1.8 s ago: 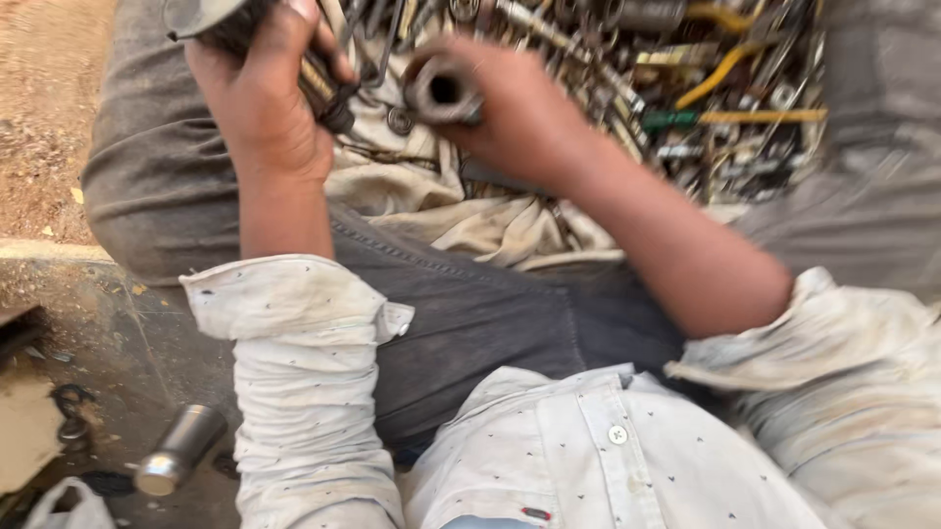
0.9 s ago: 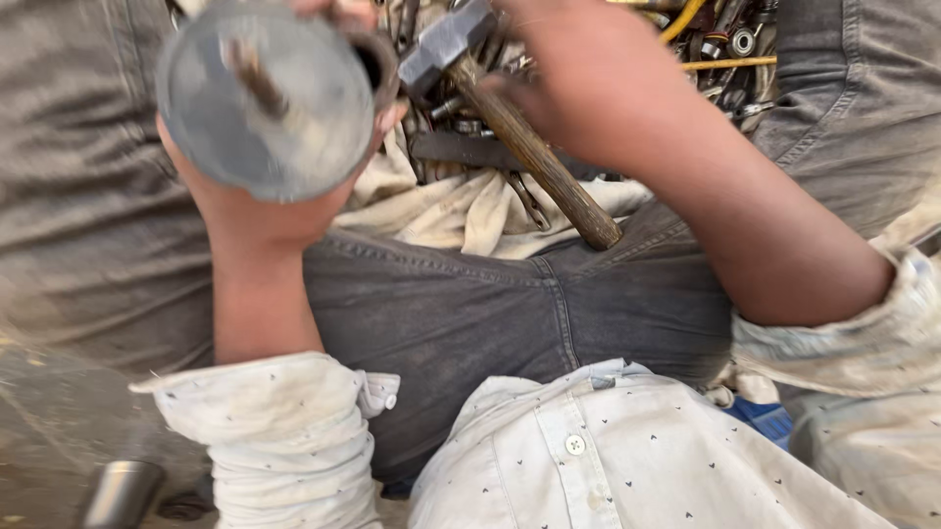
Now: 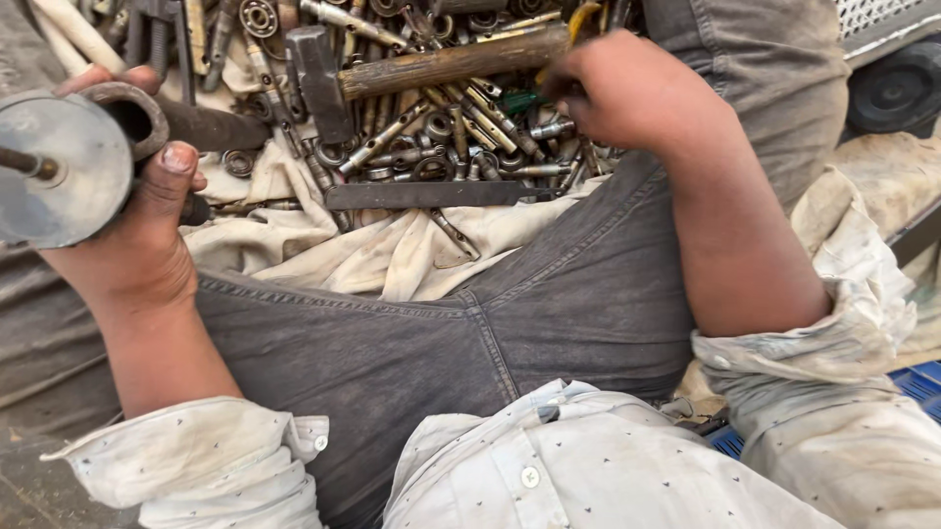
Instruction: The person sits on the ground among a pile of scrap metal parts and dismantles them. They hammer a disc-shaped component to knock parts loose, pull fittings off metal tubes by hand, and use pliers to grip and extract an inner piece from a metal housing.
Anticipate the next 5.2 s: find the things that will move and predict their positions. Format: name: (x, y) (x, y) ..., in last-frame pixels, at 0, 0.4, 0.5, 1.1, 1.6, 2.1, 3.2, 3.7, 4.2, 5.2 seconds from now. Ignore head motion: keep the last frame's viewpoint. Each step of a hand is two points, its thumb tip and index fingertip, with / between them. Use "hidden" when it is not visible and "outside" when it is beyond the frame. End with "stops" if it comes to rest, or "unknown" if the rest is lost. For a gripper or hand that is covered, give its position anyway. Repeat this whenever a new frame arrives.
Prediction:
motor rotor with grey disc: (62, 172) (48, 166) (45, 155) (59, 146) (65, 138) (78, 136) (16, 150) (91, 144) (78, 149) (43, 181)
dark steel tube: (176, 123) (175, 120) (178, 116) (175, 103) (169, 96) (190, 111) (173, 119) (193, 114) (178, 128) (136, 134)
silver shaft with cross hole: (382, 140) (382, 140) (382, 140) (383, 121) (364, 159) stops
left hand: (201, 150)/(102, 92) (192, 149)/(96, 94) (192, 149)/(98, 93) (191, 132)/(110, 105) (193, 123)/(76, 79) (216, 150)/(115, 86) (188, 157)/(73, 92) (249, 137)/(90, 31) (240, 145)/(121, 79) (184, 145)/(42, 81)
right hand: (563, 118)/(548, 97) (546, 193)/(550, 122) (543, 205)/(553, 153) (487, 138)/(461, 65) (539, 152)/(540, 134) (543, 109)/(565, 93) (575, 147)/(552, 122) (538, 123)/(540, 99) (550, 137)/(546, 84) (571, 112)/(550, 61)

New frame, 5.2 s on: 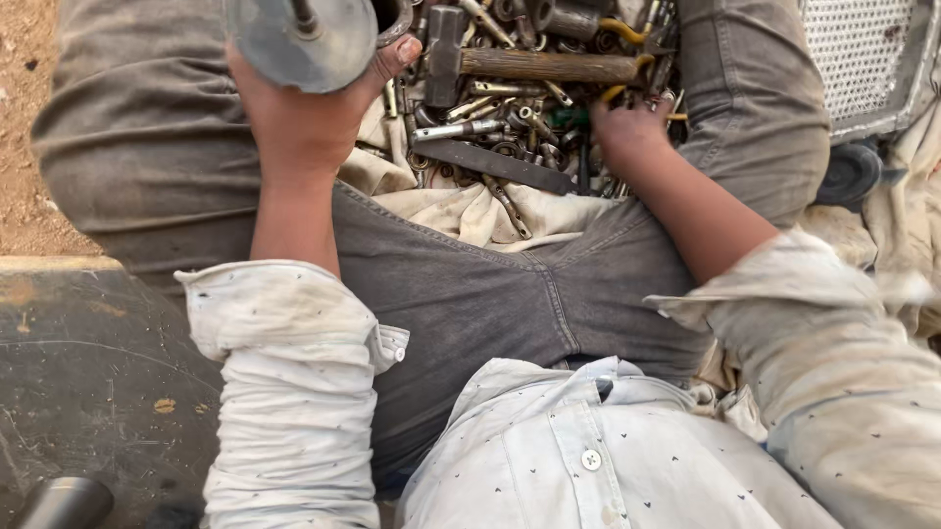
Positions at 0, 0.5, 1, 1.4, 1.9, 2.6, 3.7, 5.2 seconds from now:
motor rotor with grey disc: (304, 32) (360, 48) (336, 31) (339, 42) (308, 54) outside (244, 20) (255, 12)
dark steel tube: (391, 18) (426, 27) (426, 38) (426, 45) (415, 48) (397, 56) hidden hidden
thick brass-coloured rod with round head: hidden (627, 79) outside (432, 10) (402, 28) (386, 43) hidden hidden
left hand: (432, 32)/outside (446, 65)/(394, 18) (421, 36)/outside (428, 59)/outside (401, 74)/outside outside (376, 8)/outside (405, 38)/outside
right hand: (607, 140)/(596, 99) (640, 58)/(632, 43) outside (417, 46)/outside (393, 92)/(388, 3) (382, 76)/(371, 5) (359, 84)/(346, 8) (358, 79)/outside

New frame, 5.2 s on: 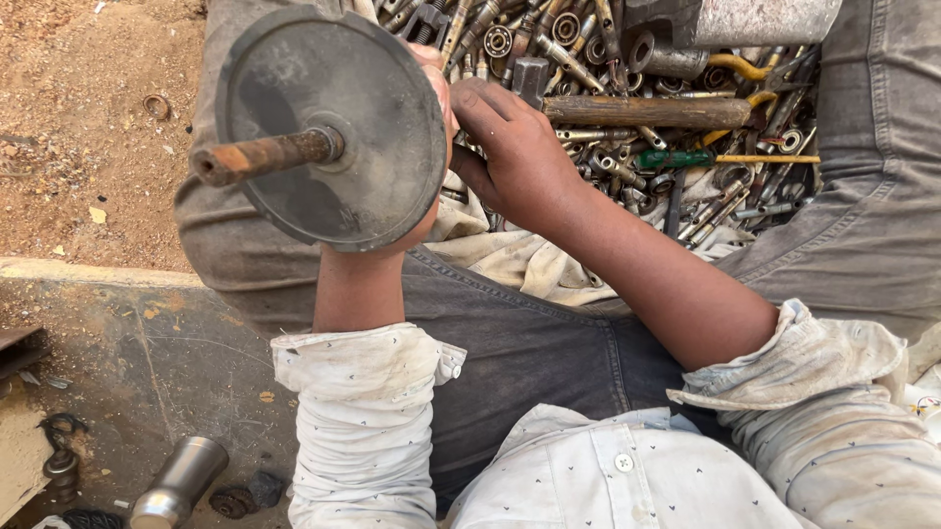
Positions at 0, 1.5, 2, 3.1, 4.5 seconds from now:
motor rotor with grey disc: (334, 135) (497, 69) (487, 69) (511, 76) (401, 62)
hammer with wooden handle: (620, 112) outside hidden outside (621, 268)
left hand: (467, 143)/(434, 87) (571, 85)/(549, 26) (542, 84)/(526, 29) (563, 88)/(530, 25) (352, 17)/(392, 21)
right hand: (433, 150)/(418, 81) outside outside outside (481, 142)/(495, 77)

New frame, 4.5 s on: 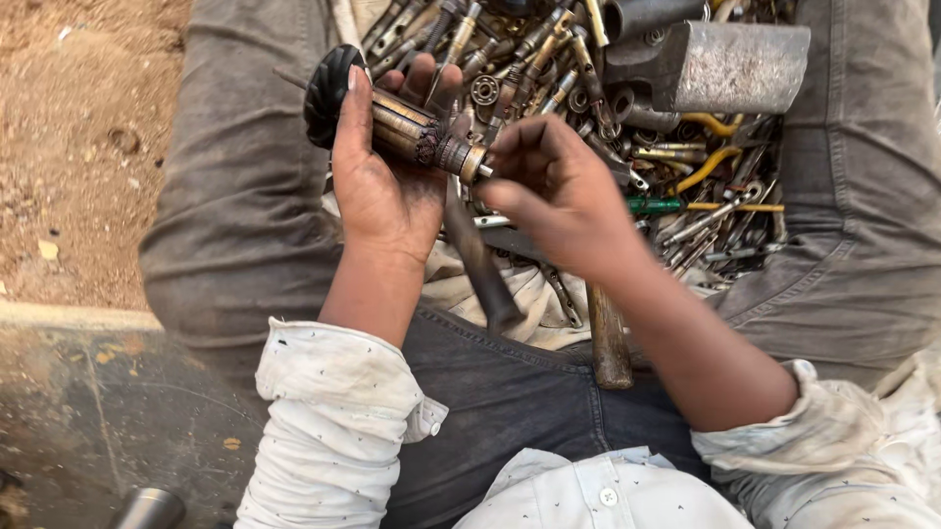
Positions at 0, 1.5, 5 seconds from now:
motor rotor with grey disc: (394, 122) (324, 100) (424, 108)
dark steel tube: (479, 264) (522, 214) (475, 201)
left hand: (346, 79)/(387, 83) (240, 5)/(293, 35) (406, 130)/(407, 89)
right hand: (476, 210)/(487, 141) (507, 233)/(497, 178) (476, 221)/(485, 161)

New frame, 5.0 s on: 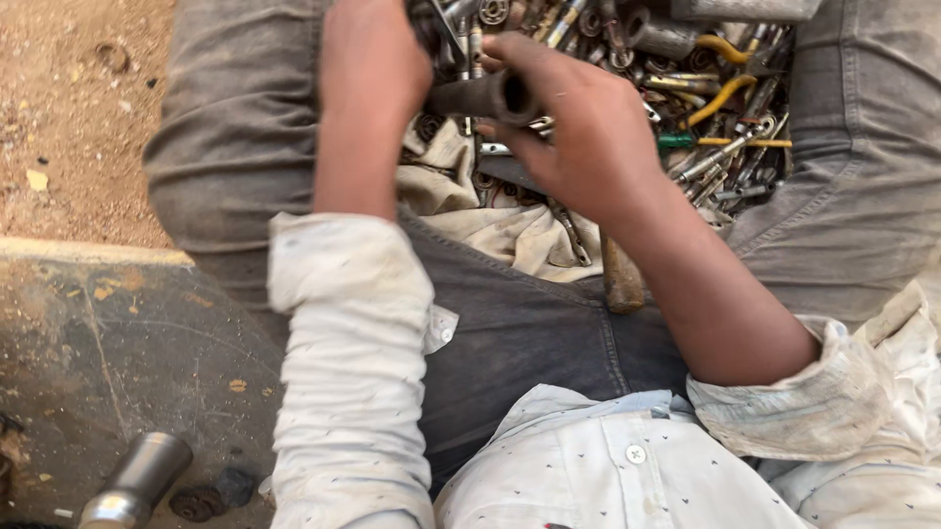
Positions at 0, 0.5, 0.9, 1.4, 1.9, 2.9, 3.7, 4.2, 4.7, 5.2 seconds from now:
motor rotor with grey disc: (426, 22) (432, 58) stops
dark steel tube: (485, 97) (423, 101) (417, 121) (435, 115) (443, 123) (488, 84) (515, 63) (502, 66) (476, 71) (468, 85)
thick brass-coloured rod with round head: hidden hidden hidden hidden hidden hidden (583, 47) (521, 64) (506, 61) (493, 78)
left hand: (408, 40)/outside (457, 131)/(463, 94) (444, 134)/(424, 95) (475, 128)/(445, 88) (486, 143)/(468, 82) (523, 102)/(506, 39) (536, 94)/(521, 41) (532, 87)/(514, 39) (496, 108)/(482, 33) (372, 68)/(393, 9)
right hand: (486, 127)/(496, 48) (715, 175)/(771, 71) (813, 228)/(863, 196) (910, 269)/outside (794, 145)/(821, 118) (937, 67)/outside (609, 89)/outside (565, 119)/outside (548, 97)/outside (506, 138)/(501, 59)

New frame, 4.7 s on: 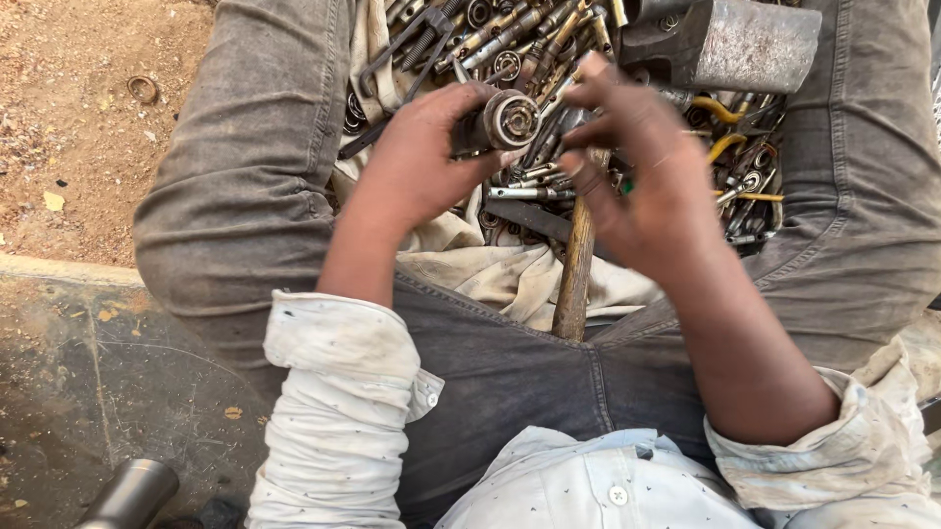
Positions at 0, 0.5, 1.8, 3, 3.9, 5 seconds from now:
motor rotor with grey disc: (441, 109) (441, 109) (387, 82) (425, 148) (523, 95) (427, 79)
dark steel tube: (485, 126) (479, 141) (484, 150) hidden hidden hidden
hammer with wooden handle: (579, 242) (579, 242) (579, 242) (579, 242) outside (636, 189)
thick brass-coloured rod with round head: (513, 119) (501, 136) (484, 140) hidden hidden hidden
left hand: (502, 160)/(492, 93) (388, 117)/(411, 67) (489, 74)/(447, 53) (495, 128)/(468, 90) (572, 117)/(546, 54) (476, 65)/(451, 41)
right hand: (553, 159)/(576, 71) (510, 190)/(510, 121) (482, 196)/(485, 112) (463, 175)/(470, 106) outside (614, 170)/(686, 66)

